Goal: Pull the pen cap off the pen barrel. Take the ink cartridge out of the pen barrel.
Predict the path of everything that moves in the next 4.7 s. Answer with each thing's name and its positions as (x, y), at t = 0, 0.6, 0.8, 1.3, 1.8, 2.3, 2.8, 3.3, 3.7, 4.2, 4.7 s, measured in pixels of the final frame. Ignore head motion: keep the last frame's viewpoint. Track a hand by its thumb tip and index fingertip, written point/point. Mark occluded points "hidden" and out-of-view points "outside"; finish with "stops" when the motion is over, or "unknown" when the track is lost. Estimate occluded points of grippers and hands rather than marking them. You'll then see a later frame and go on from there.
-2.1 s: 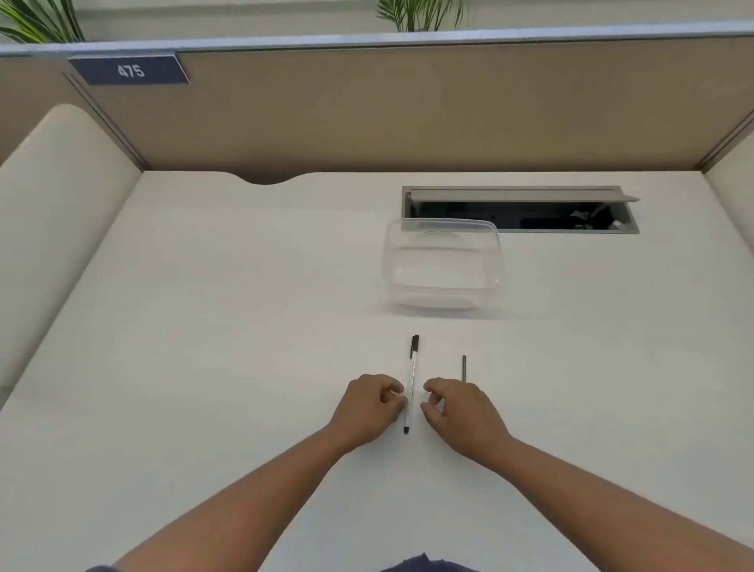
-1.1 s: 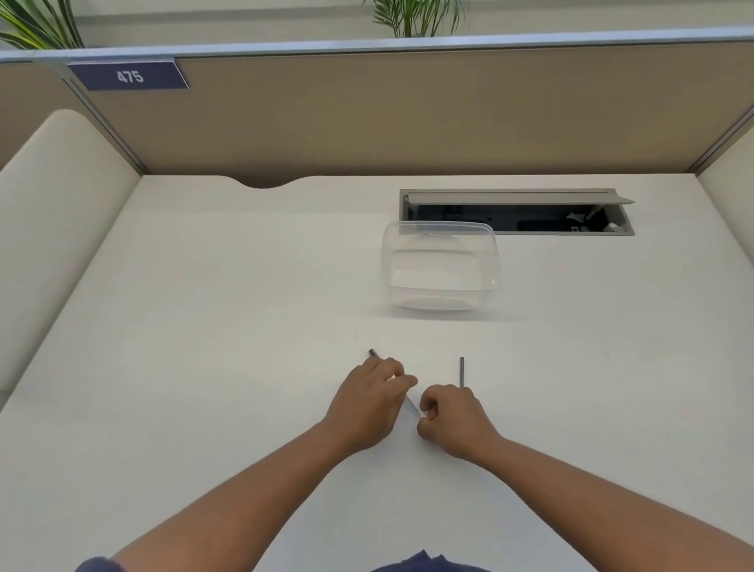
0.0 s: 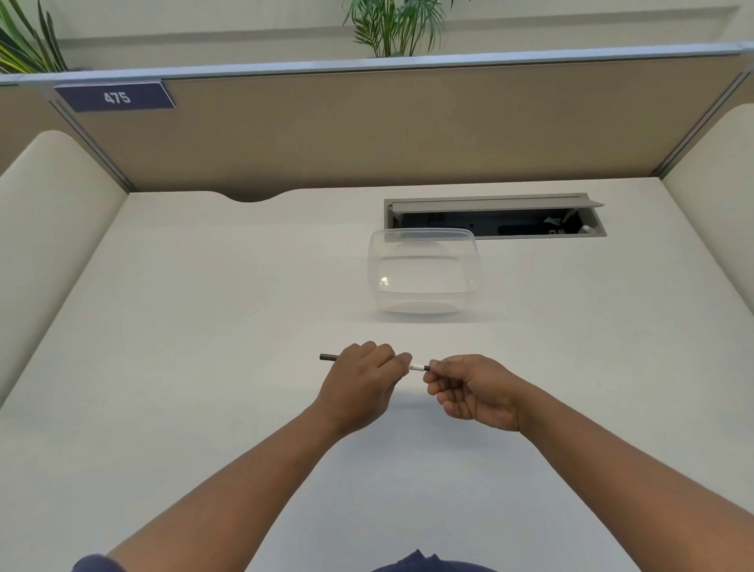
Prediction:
clear pen barrel with black end: (375, 363) (375, 357) (374, 358) (376, 360) (378, 358) (380, 357) (385, 359) (380, 361) (387, 374) (382, 371) (388, 374)
left hand: (398, 368)/(403, 361) (411, 367)/(403, 365) (409, 368)/(405, 366) (411, 368)/(405, 374) (416, 363)/(411, 369) (419, 368)/(412, 373) (424, 356)/(421, 378) (423, 366)/(410, 378) (425, 376)/(420, 396) (427, 376)/(410, 390) (432, 385)/(425, 394)
right hand: (429, 366)/(426, 383) (428, 374)/(423, 389) (426, 377)/(423, 389) (433, 372)/(429, 389) (431, 370)/(431, 382) (433, 374)/(434, 387) (448, 353)/(441, 362) (435, 368)/(430, 388) (451, 379)/(443, 390) (441, 373)/(434, 403) (441, 386)/(456, 424)

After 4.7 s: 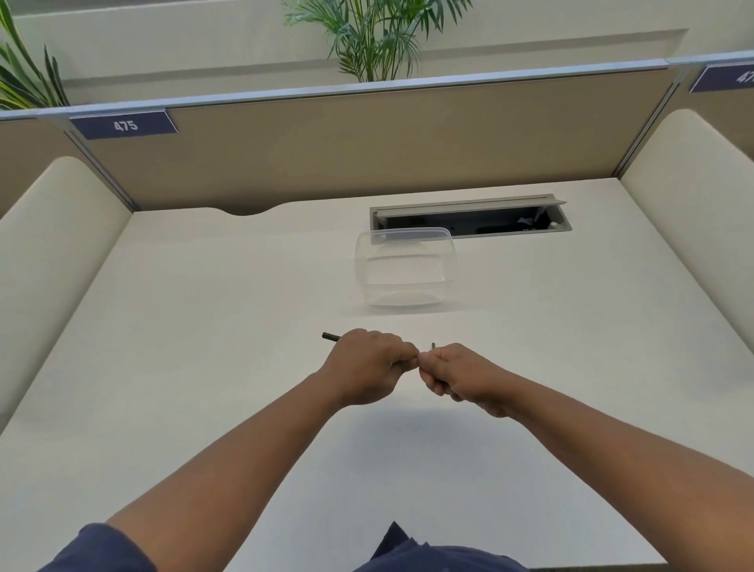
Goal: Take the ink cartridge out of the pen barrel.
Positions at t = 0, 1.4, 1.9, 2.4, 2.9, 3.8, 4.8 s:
left hand: (412, 354)/(407, 364) (412, 355)/(409, 372) (411, 349)/(405, 358) (410, 357)/(406, 361) (423, 348)/(422, 366) (418, 353)/(410, 368) (423, 353)/(412, 367)
right hand: (420, 355)/(433, 385) (424, 354)/(430, 362) (420, 357)/(419, 367) (425, 366)/(423, 375) (445, 349)/(438, 358) (432, 359)/(430, 371) (430, 359)/(431, 375)

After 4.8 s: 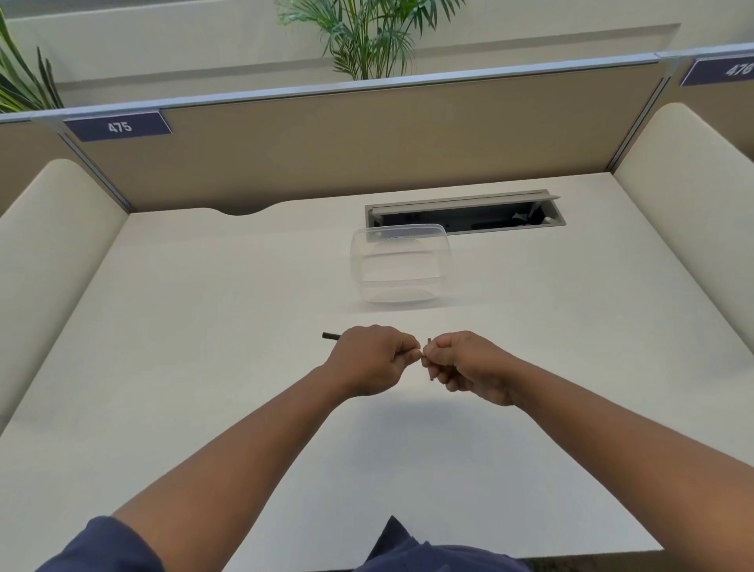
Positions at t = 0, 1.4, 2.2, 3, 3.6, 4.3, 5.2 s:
left hand: (417, 347)/(407, 361) (414, 338)/(409, 346) (407, 350)/(399, 362) (407, 339)/(393, 350) (414, 350)/(410, 367) (418, 358)/(413, 375) (417, 350)/(407, 364)
right hand: (425, 353)/(426, 369) (429, 346)/(431, 361) (422, 354)/(441, 363) (422, 346)/(420, 361) (425, 351)/(433, 373) (429, 361)/(434, 377) (430, 357)/(449, 362)

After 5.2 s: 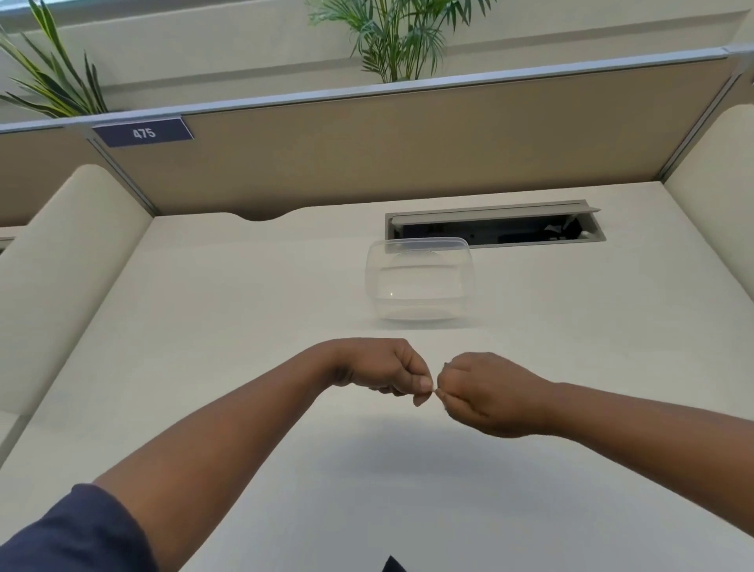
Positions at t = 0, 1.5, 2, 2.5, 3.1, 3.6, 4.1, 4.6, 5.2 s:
clear pen barrel with black end: (389, 373) (374, 377) (371, 380) (371, 382) (373, 395) (374, 393) (373, 400) (378, 405) (376, 395)
left hand: (429, 387)/(417, 403) (422, 380)/(415, 399) (416, 382)/(395, 393) (418, 382)/(403, 394) (420, 394)/(414, 414) (421, 394)/(404, 409) (422, 398)/(414, 421) (421, 409)/(418, 433) (425, 403)/(416, 420)
right hand: (442, 396)/(464, 403) (438, 375)/(435, 400) (432, 384)/(434, 409) (437, 381)/(435, 409) (436, 397)/(438, 418) (436, 393)/(432, 422) (437, 400)/(439, 421) (432, 405)/(438, 432) (433, 402)/(442, 432)

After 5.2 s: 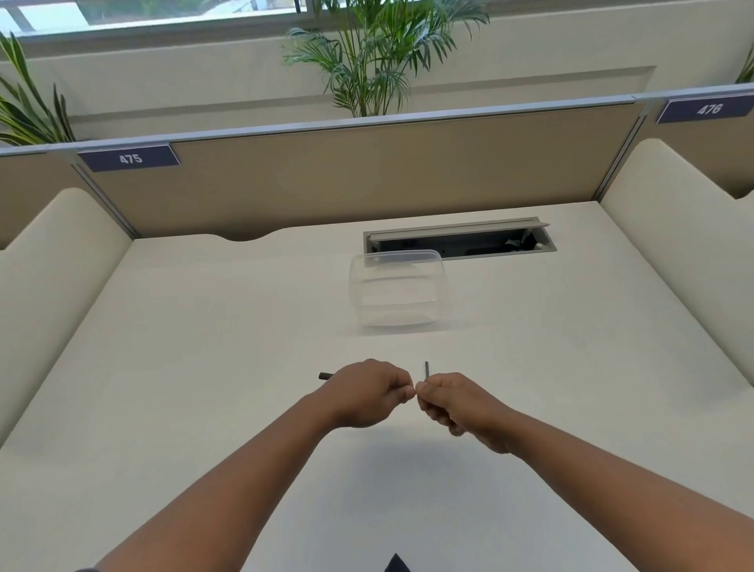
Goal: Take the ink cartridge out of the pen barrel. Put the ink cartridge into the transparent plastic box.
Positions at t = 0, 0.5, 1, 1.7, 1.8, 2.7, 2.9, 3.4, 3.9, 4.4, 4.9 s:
clear pen barrel with black end: (368, 383) (368, 384) (366, 383) (361, 388) (365, 389) (373, 372) (374, 370) (372, 368) (371, 366) (397, 365) (426, 361)
thin black pen cap plug: hidden hidden (426, 387) (437, 382) (444, 380) (452, 368) stops
left hand: (412, 387)/(405, 404) (416, 383)/(408, 402) (415, 382)/(397, 398) (408, 384)/(382, 398) (407, 383)/(383, 398) (391, 365)/(406, 355) (391, 363)/(405, 353) (390, 362)/(404, 351) (388, 362)/(400, 354) (403, 368)/(399, 363) (402, 390)/(404, 385)
right hand: (418, 385)/(428, 410) (427, 380)/(433, 404) (429, 381)/(429, 402) (445, 384)/(440, 388) (450, 383)/(446, 387) (457, 378)/(459, 382) (454, 378)/(459, 382) (451, 378)/(459, 383) (443, 371)/(446, 371) (406, 364)/(398, 383) (415, 368)/(416, 369)

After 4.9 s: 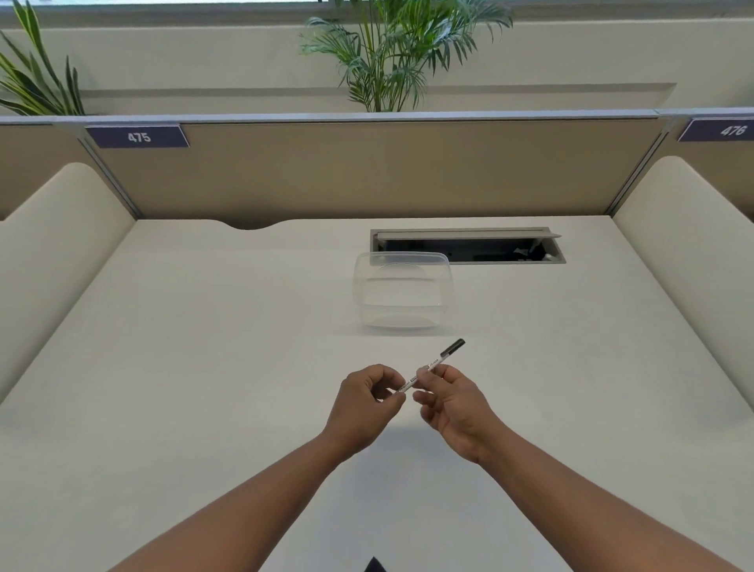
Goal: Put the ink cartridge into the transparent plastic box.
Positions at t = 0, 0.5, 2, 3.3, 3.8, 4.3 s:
clear pen barrel with black end: (429, 368) (437, 359) (417, 365) (405, 366) (383, 362) (380, 367)
left hand: (402, 396)/(404, 390) (371, 391)/(369, 366) (362, 390)/(365, 372) (402, 389)/(406, 390) (399, 386)/(398, 383) (396, 383)/(385, 395)
right hand: (417, 374)/(418, 375) (431, 367)/(431, 364) (414, 371)/(418, 374) (407, 385)/(413, 377) (405, 407)/(412, 399) (410, 400)/(413, 408)

